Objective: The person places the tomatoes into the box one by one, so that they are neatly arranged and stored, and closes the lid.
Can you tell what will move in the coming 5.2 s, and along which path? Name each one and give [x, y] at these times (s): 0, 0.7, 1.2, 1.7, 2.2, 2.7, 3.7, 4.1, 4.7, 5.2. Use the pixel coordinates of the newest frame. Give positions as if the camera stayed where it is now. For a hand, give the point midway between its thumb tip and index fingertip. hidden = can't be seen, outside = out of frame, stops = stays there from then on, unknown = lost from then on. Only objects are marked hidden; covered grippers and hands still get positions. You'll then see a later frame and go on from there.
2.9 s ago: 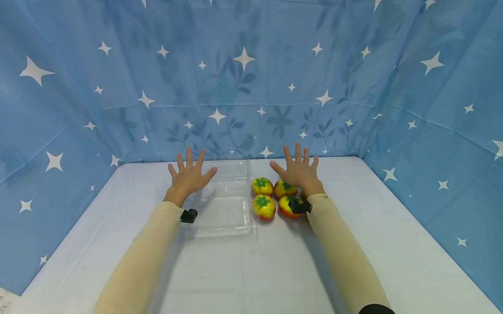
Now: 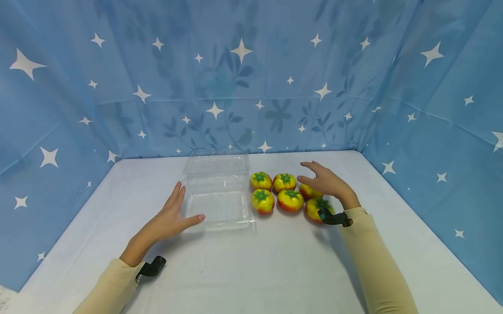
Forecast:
yellow-red tomato: [310, 189] [310, 188] [312, 180] [295, 163] [264, 158] [232, 164] [201, 183] [200, 189] [194, 193] [195, 192]
right hand: [304, 172] [306, 187] [311, 176] [295, 156] [264, 151] [231, 158] [200, 177] [200, 184] [196, 188] [197, 189]

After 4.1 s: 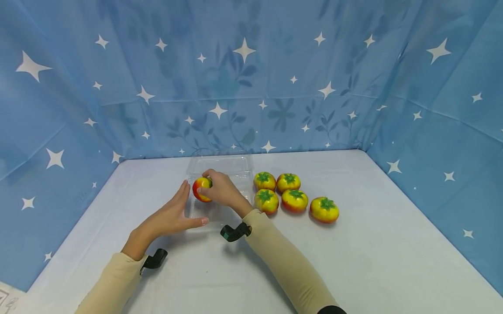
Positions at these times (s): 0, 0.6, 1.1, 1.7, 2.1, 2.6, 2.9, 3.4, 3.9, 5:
right hand: [204, 184] [199, 188] [201, 189] [203, 184] [213, 168] [229, 161] [244, 168] [279, 182] [316, 199] [328, 207]

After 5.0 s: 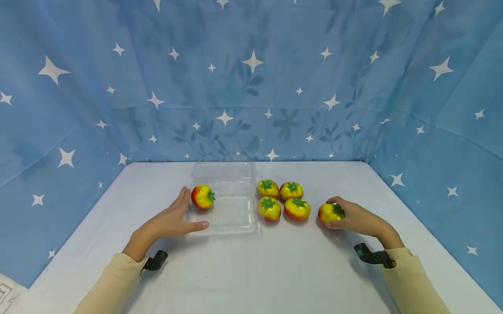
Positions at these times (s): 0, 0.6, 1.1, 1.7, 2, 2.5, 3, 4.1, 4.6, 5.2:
yellow-red tomato: [332, 215] [333, 206] [310, 191] [267, 180] [237, 182] [206, 200] [204, 208] [197, 215] stops
right hand: [330, 216] [332, 205] [310, 190] [268, 180] [236, 181] [206, 198] [204, 209] [203, 214] [203, 212] [222, 185]

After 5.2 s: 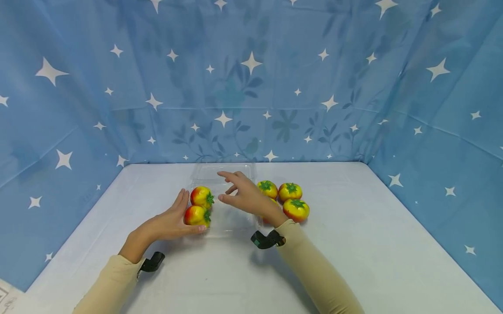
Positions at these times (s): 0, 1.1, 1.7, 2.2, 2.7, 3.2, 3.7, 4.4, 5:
yellow-red tomato: [290, 192] hidden [289, 192] [289, 191] [290, 185] [286, 177] [272, 172] [251, 173] [232, 182]
right hand: [221, 185] [274, 177] [282, 191] [284, 192] [288, 182] [284, 173] [270, 167] [251, 170] [231, 178]

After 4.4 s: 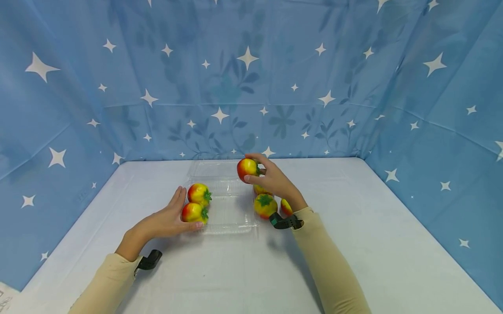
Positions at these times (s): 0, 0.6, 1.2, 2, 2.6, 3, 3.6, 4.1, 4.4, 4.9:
yellow-red tomato: [248, 170] [229, 179] [221, 189] stops
right hand: [248, 167] [228, 175] [220, 185] [220, 191] stops

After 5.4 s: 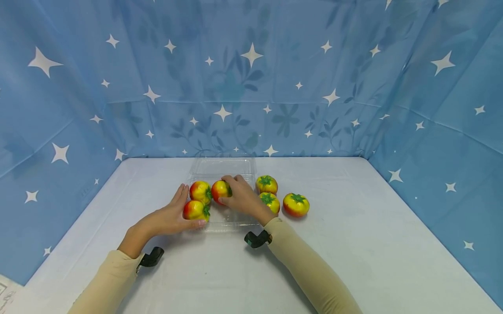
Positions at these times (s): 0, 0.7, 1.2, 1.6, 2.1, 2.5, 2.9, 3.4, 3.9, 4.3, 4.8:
right hand: [223, 189] [223, 189] [225, 189] [227, 184] [237, 174] [245, 170] [248, 171] [265, 180] [284, 194] [287, 200] [291, 206]

